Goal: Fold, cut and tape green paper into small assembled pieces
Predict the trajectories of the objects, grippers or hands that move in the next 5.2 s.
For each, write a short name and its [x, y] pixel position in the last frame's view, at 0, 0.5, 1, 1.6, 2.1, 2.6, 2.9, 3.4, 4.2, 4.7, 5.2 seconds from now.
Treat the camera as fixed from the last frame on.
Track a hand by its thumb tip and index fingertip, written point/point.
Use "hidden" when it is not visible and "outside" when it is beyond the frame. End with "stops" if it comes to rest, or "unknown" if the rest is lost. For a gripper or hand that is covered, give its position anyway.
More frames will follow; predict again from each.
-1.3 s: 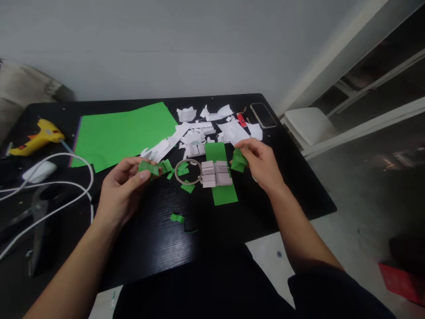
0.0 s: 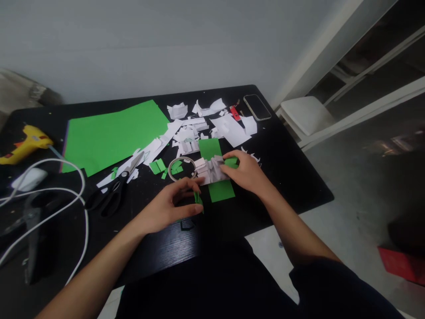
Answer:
small green paper square: [198, 198] [172, 191] [162, 185] [165, 182] [166, 180] [172, 180] [167, 181] [178, 192] [184, 199] [183, 199] [184, 206]
green folded paper with ridges: [230, 162] [223, 149] [212, 168] [191, 190] [196, 190] [205, 182] [201, 184] [197, 196] [201, 204] stops
left hand: [203, 207]/[200, 197] [176, 199]/[176, 183] [167, 192]/[167, 175] [170, 193]/[165, 175] [170, 187]/[165, 182] [175, 187]/[172, 179] [163, 175]/[172, 176] [183, 201]/[186, 182] [184, 209]/[199, 192] [183, 210]/[191, 192] [183, 216]/[191, 196]
right hand: [221, 165]/[223, 159] [220, 157]/[223, 141] [209, 164]/[211, 162] [189, 188]/[199, 174] [197, 187]/[198, 179] [202, 176]/[205, 170] [196, 181]/[199, 172] [194, 193]/[193, 181] [194, 202]/[194, 191] [191, 201]/[192, 191] [193, 200]/[192, 194]

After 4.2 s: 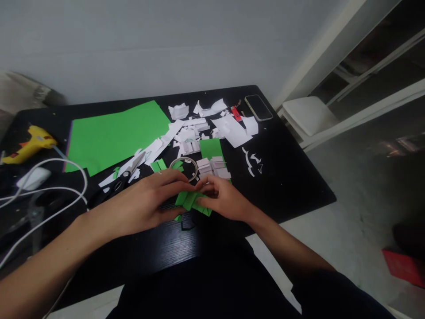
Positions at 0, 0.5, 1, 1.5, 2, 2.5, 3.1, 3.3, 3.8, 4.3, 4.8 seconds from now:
small green paper square: [185, 199] [184, 199] [185, 205] [186, 204] [187, 204] [186, 204] [185, 204] [184, 203] [182, 196] [177, 195] [176, 199]
green folded paper with ridges: [201, 204] [201, 202] [201, 203] [201, 202] [201, 203] [200, 203] [200, 203] [198, 201] [199, 197] [196, 196] [194, 200]
left hand: [185, 209]/[199, 192] [184, 210]/[192, 192] [183, 216]/[191, 196] [186, 216]/[196, 196] [186, 215]/[195, 196] [184, 216]/[195, 195] [184, 215]/[193, 193] [184, 214]/[192, 194] [178, 202]/[175, 183] [181, 196]/[180, 193] [184, 199]/[182, 204]
right hand: [194, 202]/[195, 191] [192, 201]/[193, 191] [193, 200]/[192, 194] [192, 199]/[193, 192] [193, 200]/[193, 192] [192, 200]/[192, 193] [189, 202]/[192, 193] [185, 207]/[190, 193] [185, 206]/[191, 193] [180, 202]/[188, 192] [180, 206]/[186, 195]

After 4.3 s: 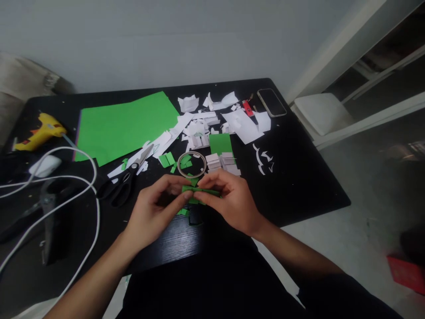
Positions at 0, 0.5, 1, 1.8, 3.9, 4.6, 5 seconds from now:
small green paper square: [188, 190] [183, 194] [178, 199] [160, 162] [160, 181] stops
green folded paper with ridges: [207, 191] [202, 196] [196, 199] [189, 195] stops
roll of tape: [192, 165] [192, 165] [192, 165] [189, 165] [189, 163] [185, 160] [182, 162]
black-handled scissors: [127, 179] [127, 179] [127, 179] [127, 179] hidden [175, 163] [169, 160]
left hand: [191, 191]/[189, 188] [193, 195]/[191, 199] [191, 197]/[185, 207] [166, 165]/[169, 161] unknown
right hand: [191, 197]/[199, 187] [189, 201]/[195, 190] [185, 206]/[192, 195] [189, 177]/[185, 165] [190, 162]/[189, 150] [183, 166]/[187, 146] [182, 176]/[180, 148]

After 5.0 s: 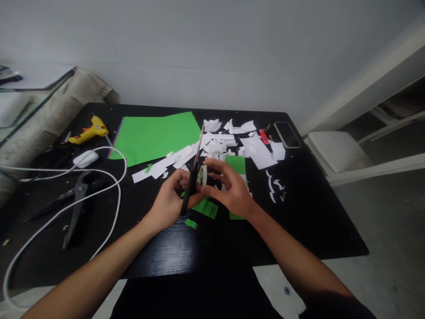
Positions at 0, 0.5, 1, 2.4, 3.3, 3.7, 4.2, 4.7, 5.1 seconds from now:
roll of tape: [203, 176] [203, 178] [202, 178] [203, 184] [204, 185] [202, 192] [197, 196] [203, 183] [207, 174]
black-handled scissors: [193, 173] [192, 173] [192, 172] [159, 181] [154, 175] [161, 175] stops
left hand: [207, 197]/[193, 186] [207, 197]/[193, 186] [206, 195]/[192, 185] [143, 193]/[140, 179] [148, 183]/[139, 179] [156, 182]/[153, 182] [196, 174]/[193, 177] [172, 163]/[169, 160] [171, 164]/[168, 161]
right hand: [201, 189]/[204, 164] [201, 193]/[205, 167] [201, 195]/[205, 163] [200, 203]/[200, 170] [202, 199]/[200, 172] [204, 213]/[204, 165] [197, 220]/[195, 171] [197, 187]/[185, 174] [189, 189]/[179, 187]

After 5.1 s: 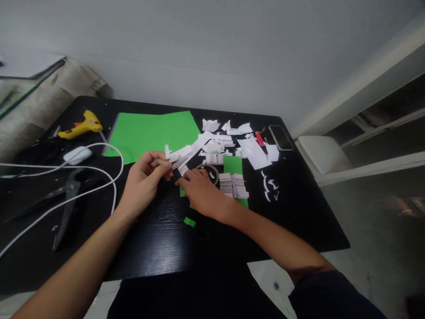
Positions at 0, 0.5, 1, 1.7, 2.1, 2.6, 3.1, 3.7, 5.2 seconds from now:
small green paper square: [183, 191] [201, 187] [202, 192] [200, 193] [199, 193] [198, 190] [184, 189] stops
roll of tape: [209, 175] [209, 175] [209, 175] [209, 175] [209, 175] [209, 175] [204, 177] [214, 172] [218, 178]
black-handled scissors: [160, 175] [160, 175] [160, 175] [160, 175] [160, 175] [160, 175] [160, 175] [160, 174] [170, 178]
short strip of white tape: [167, 152] [195, 180] [197, 187] [197, 187] [196, 187] [197, 185] [182, 185] stops
left hand: [171, 163]/[167, 160] [193, 183]/[188, 189] [194, 188]/[190, 194] [193, 188]/[189, 194] [194, 186]/[187, 191] [196, 184]/[191, 191] [182, 180]/[177, 180] [151, 184]/[147, 183] [164, 193]/[153, 184]
right hand: [188, 189]/[177, 186] [197, 185]/[201, 171] [198, 188]/[199, 178] [198, 190]/[197, 184] [196, 187]/[201, 182] [197, 184]/[202, 180] [202, 186]/[197, 166] [209, 180]/[205, 153] [211, 181]/[210, 168]

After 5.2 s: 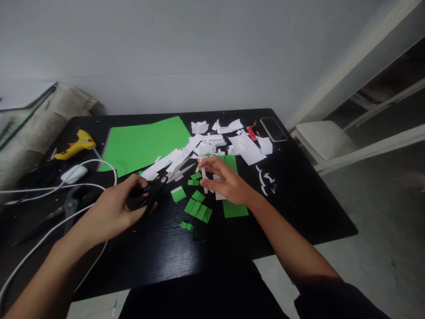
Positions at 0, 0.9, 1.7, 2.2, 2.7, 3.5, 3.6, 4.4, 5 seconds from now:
black-handled scissors: [158, 185] [167, 181] [163, 181] [159, 179] [156, 182] [161, 186] [162, 186] [162, 188] [154, 181]
left hand: [157, 200]/[146, 193] [168, 197]/[155, 188] [159, 196]/[149, 189] [158, 194]/[147, 188] [155, 198]/[144, 189] [156, 199]/[147, 190] [155, 200]/[148, 192] [146, 199]/[145, 192] [152, 191]/[141, 190]
right hand: [200, 183]/[199, 170] [200, 184]/[210, 169] [202, 175]/[203, 156] [210, 170]/[205, 156] [197, 188]/[197, 158] [193, 192]/[191, 170] [193, 195]/[190, 171] [194, 195]/[192, 170] [197, 192]/[193, 169]

